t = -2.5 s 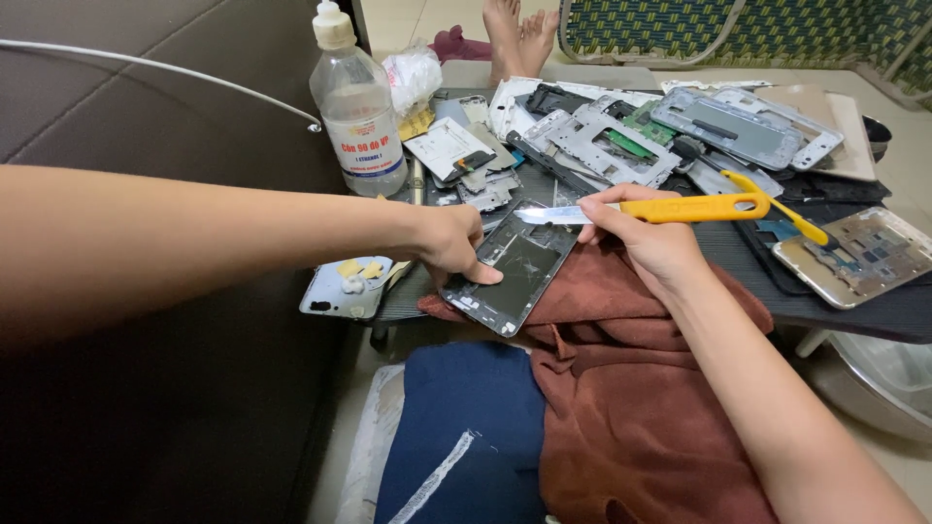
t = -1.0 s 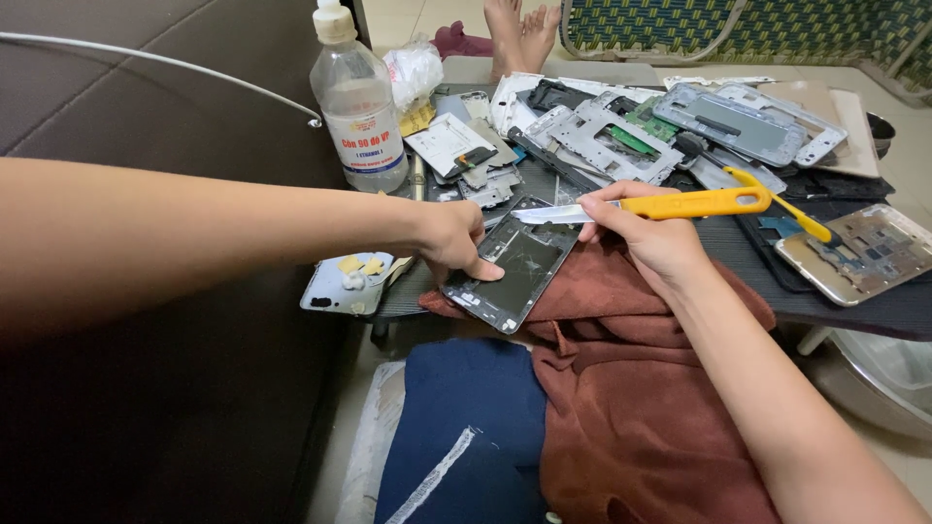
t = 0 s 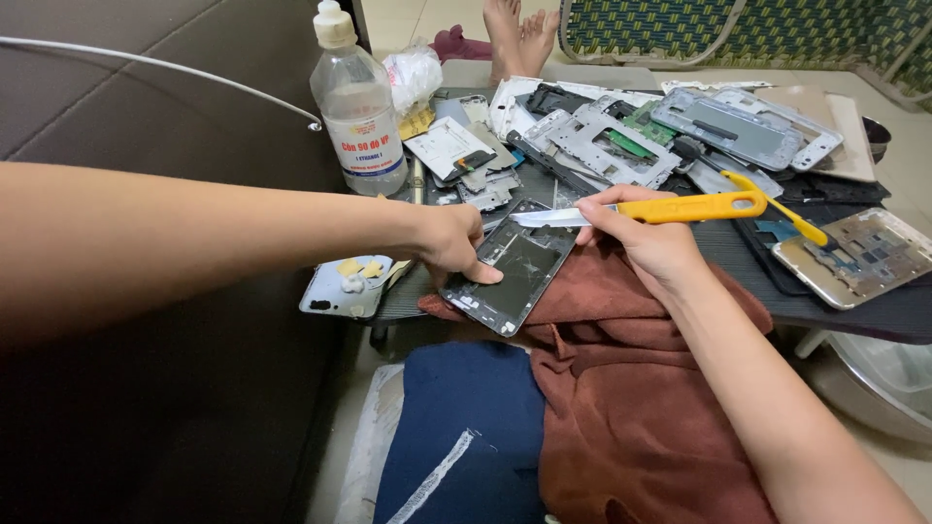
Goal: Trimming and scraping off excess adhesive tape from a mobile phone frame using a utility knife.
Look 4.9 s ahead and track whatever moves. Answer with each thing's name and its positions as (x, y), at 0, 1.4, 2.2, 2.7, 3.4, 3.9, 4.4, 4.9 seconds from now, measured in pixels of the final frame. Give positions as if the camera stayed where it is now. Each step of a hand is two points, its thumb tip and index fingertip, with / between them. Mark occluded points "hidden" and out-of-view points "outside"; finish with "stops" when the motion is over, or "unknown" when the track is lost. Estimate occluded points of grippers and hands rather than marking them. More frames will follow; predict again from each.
black phone frame: (510, 266) (509, 265) (508, 266) (508, 267) (511, 266) (506, 271) (466, 275) (468, 275)
left hand: (495, 285)/(468, 274) (494, 284)/(464, 273) (494, 285)/(465, 273) (498, 287)/(466, 274) (497, 284)/(466, 273) (492, 287)/(464, 274) (446, 284)/(428, 266) (449, 292)/(428, 271)

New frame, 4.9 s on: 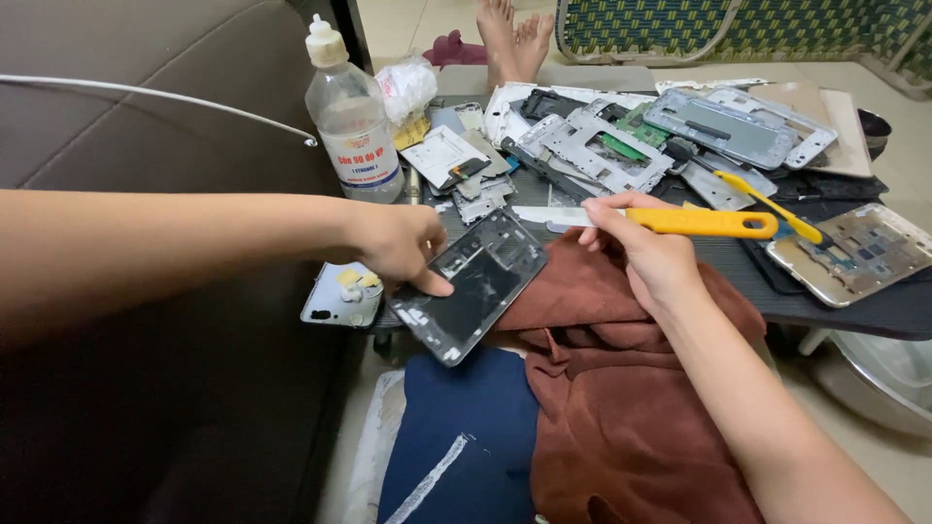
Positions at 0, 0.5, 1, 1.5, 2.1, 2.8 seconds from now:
yellow-handled utility knife: (651, 220) (653, 226) (652, 219) (637, 228) stops
black phone frame: (467, 284) (444, 282) (472, 276) (466, 273) (451, 267) (464, 271)
left hand: (448, 301)/(428, 281) (417, 283)/(403, 268) (448, 290)/(433, 272) (440, 280)/(429, 262) (423, 274)/(414, 253) (441, 281)/(431, 249)
right hand: (590, 207)/(589, 206) (596, 211)/(594, 210) (593, 202)/(592, 198) (575, 217)/(574, 213) (579, 217)/(578, 216) (570, 223)/(570, 218)

